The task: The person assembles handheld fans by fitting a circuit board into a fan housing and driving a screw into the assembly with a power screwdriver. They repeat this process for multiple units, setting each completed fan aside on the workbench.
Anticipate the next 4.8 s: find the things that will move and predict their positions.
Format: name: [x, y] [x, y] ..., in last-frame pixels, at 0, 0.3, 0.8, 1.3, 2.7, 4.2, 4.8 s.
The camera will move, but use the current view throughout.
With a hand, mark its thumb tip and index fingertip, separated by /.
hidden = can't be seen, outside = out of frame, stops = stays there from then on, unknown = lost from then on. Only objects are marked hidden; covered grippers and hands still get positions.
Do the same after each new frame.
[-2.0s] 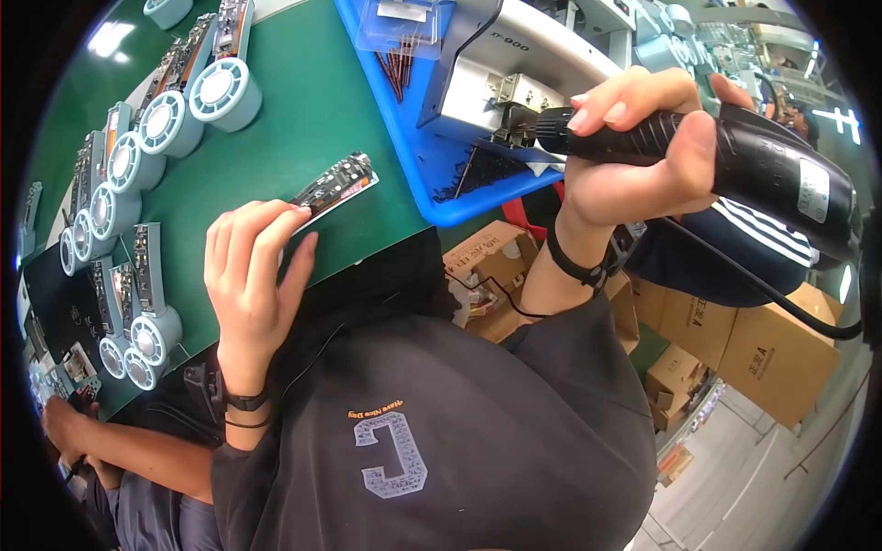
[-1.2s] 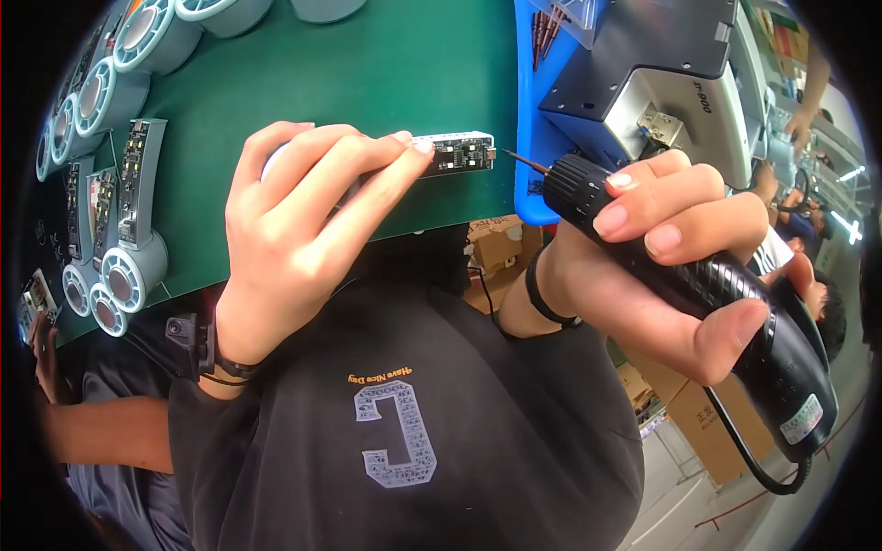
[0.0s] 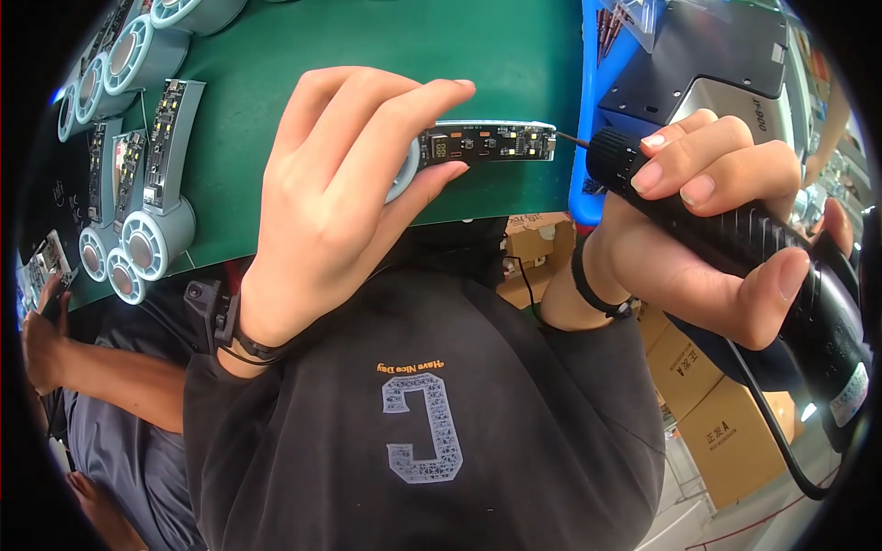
black electric screwdriver: [751, 241] [748, 241] [741, 253] [739, 250] [729, 249] [794, 329] [812, 258]
left hand: [426, 157]/[460, 83] [427, 158]/[452, 90] [432, 161]/[459, 109] [428, 162]/[455, 109] [419, 148]/[440, 115] [424, 159]/[430, 137] [422, 157]/[426, 129]
right hand: [808, 306]/[841, 168] [796, 318]/[846, 187] [789, 326]/[844, 208] [773, 331]/[806, 216] [766, 327]/[703, 213] [828, 386]/[850, 339] [834, 284]/[854, 232]

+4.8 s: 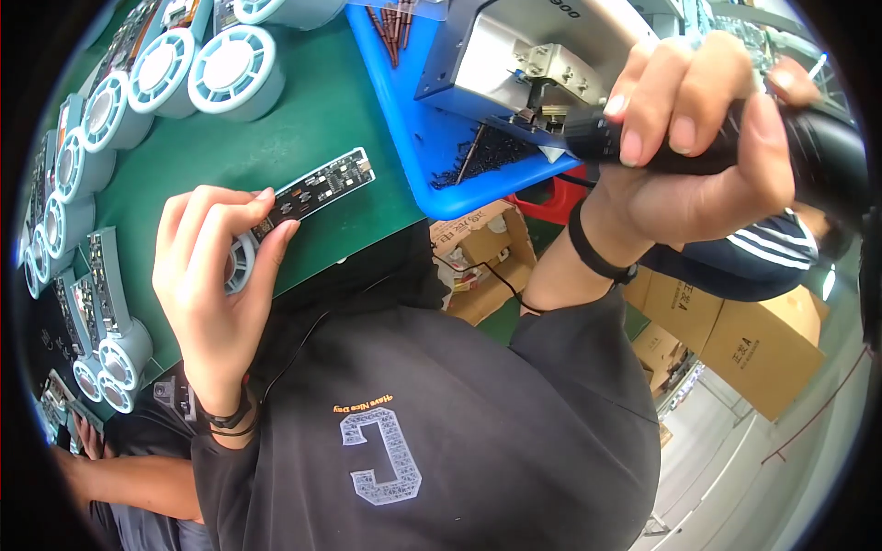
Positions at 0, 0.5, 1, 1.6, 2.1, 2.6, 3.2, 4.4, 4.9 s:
black electric screwdriver: [724, 145] [582, 266] [497, 280] [712, 260] [729, 209] [744, 166] [346, 390] [601, 317] [693, 125]
light blue handheld fan with circuit board: [278, 212] [285, 220] [288, 221] [290, 214] [283, 217] [279, 224] [289, 225] stops
left hand: [279, 226]/[260, 207] [288, 228]/[269, 209] [291, 230]/[272, 213] [285, 229]/[268, 208] [281, 227]/[266, 199] [289, 228]/[217, 188] [310, 226]/[243, 189] [307, 241]/[245, 202] [304, 233]/[245, 199]
right hand: [775, 165]/[772, 77] [652, 269]/[704, 211] [499, 248]/[644, 165] [787, 266]/[764, 253] [784, 183]/[789, 152] [768, 111]/[785, 92] [405, 451]/[300, 434] [703, 315]/[664, 287] [733, 78]/[738, 62]

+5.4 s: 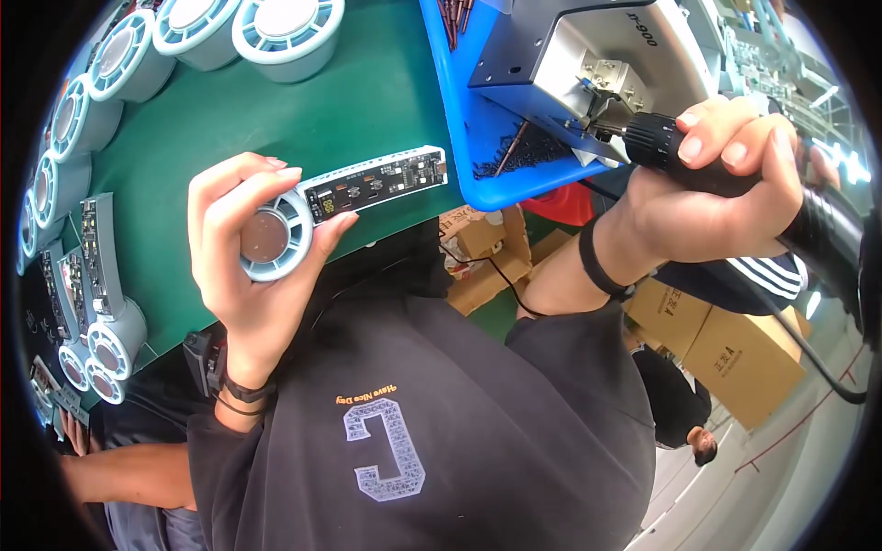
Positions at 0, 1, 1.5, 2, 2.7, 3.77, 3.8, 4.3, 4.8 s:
black electric screwdriver: [751, 179] [745, 269] [768, 180] [642, 377] [419, 386] [681, 352] [680, 348] [757, 292] [778, 199]
light blue handheld fan with circuit board: [325, 203] [334, 198] [332, 203] [344, 195] [352, 192] [241, 154] stops
light blue handheld fan with circuit board: hidden hidden hidden hidden [171, 253] [171, 253] [171, 253] [196, 283] [290, 337]
right hand: [792, 155]/[797, 142] [808, 265]/[782, 241] [804, 148]/[782, 143] [718, 459]/[775, 440] [505, 430]/[416, 511] [713, 330]/[743, 253] [710, 326]/[734, 259] [787, 284]/[789, 253] [788, 159]/[824, 150]

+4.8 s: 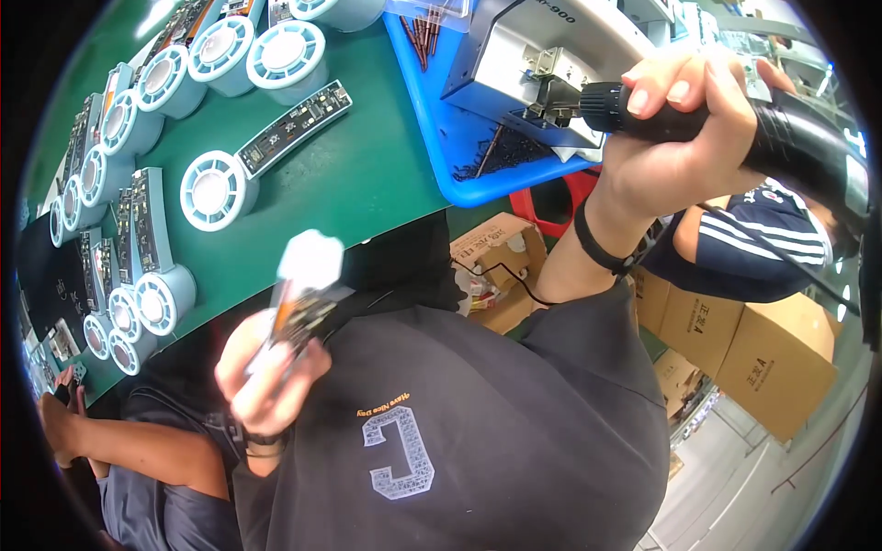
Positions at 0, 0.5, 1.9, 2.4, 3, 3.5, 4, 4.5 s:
black electric screwdriver: [730, 127] [672, 213] [494, 162] [482, 186] [479, 218] [554, 203] [509, 182] [509, 184]
light blue handheld fan with circuit board: [292, 324] [313, 227] [317, 225] [321, 229] [322, 229] [323, 223] [321, 222] [316, 222]
left hand: [300, 331]/[295, 358] [311, 253]/[314, 219] [323, 235]/[306, 205] [327, 240]/[309, 206] [333, 240]/[312, 207] [324, 231]/[303, 204] stops
right hand: [721, 78]/[762, 56] [733, 190]/[747, 141] [555, 144]/[520, 27] [532, 167]/[528, 40] [542, 207]/[534, 77] [634, 204]/[653, 118] [581, 139]/[543, 53] [601, 170]/[552, 74]

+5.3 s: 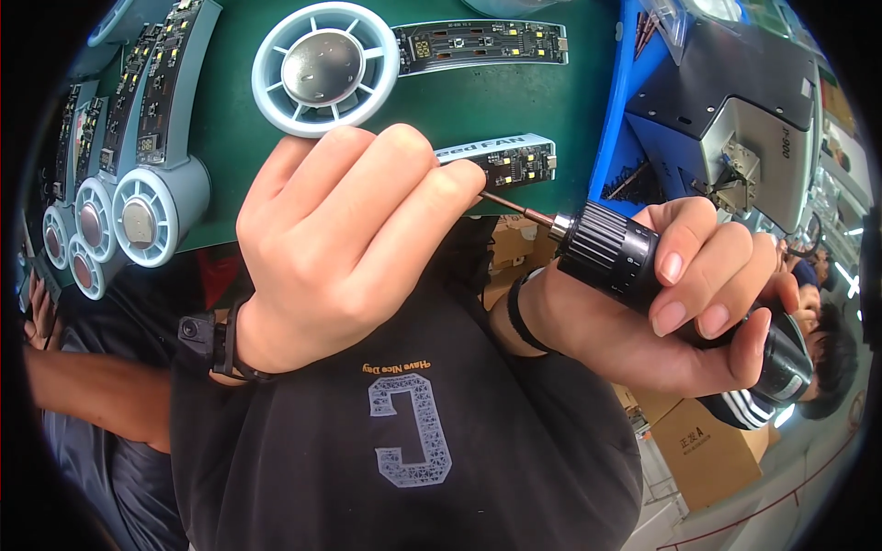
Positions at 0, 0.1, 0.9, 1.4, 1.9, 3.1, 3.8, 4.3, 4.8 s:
black electric screwdriver: [689, 296] [685, 295] [743, 305] [728, 295] [729, 255] [743, 388] [718, 357] [715, 361] [717, 339]
light blue handheld fan with circuit board: [441, 174] [440, 173] [437, 177] [425, 179] [413, 171] [470, 196] [456, 189] hidden hidden
left hand: [434, 185]/[456, 164] [433, 183]/[451, 164] [426, 181]/[457, 152] [413, 183]/[442, 156] [415, 188]/[439, 147] [466, 206]/[491, 173] [447, 206]/[486, 165] unknown
right hand: [775, 347]/[787, 300] [774, 346]/[786, 300] [792, 345]/[839, 298] [773, 320]/[813, 288] [754, 236]/[817, 233] [771, 415]/[824, 414] [743, 370]/[823, 365] [744, 374]/[821, 356] [748, 348]/[818, 330]

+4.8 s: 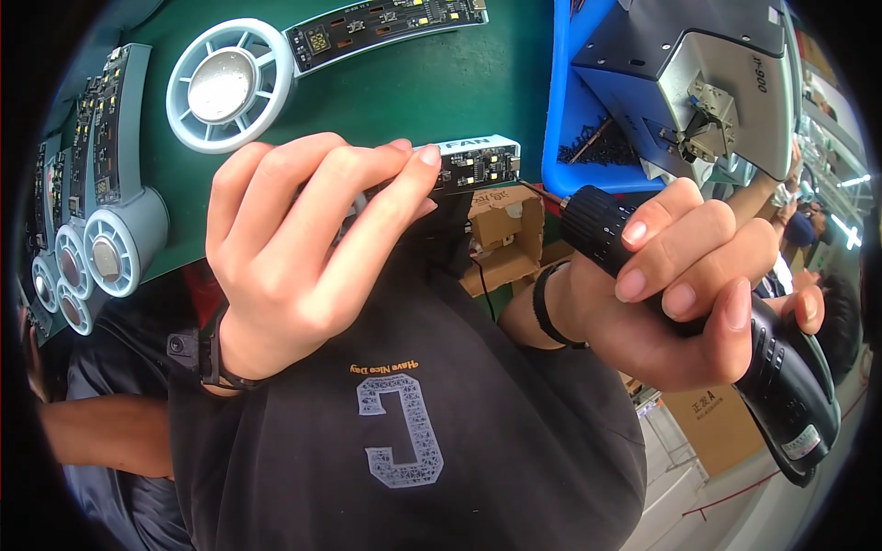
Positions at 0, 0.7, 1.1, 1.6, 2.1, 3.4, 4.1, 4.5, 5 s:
black electric screwdriver: [703, 314] [697, 355] [646, 388] [702, 336] [680, 336] [797, 257] [800, 252] [737, 332] [733, 342]
light blue handheld fan with circuit board: hidden [385, 178] [378, 179] [395, 180] [390, 190] [381, 193] [393, 191] [371, 189] [371, 189]
right hand: [741, 324]/[824, 299] [761, 428]/[822, 375] [712, 473]/[778, 430] [743, 381]/[759, 347] [705, 362]/[713, 335] [836, 248]/[798, 240] [838, 289]/[827, 279] [777, 369]/[761, 357] [773, 364]/[742, 355]

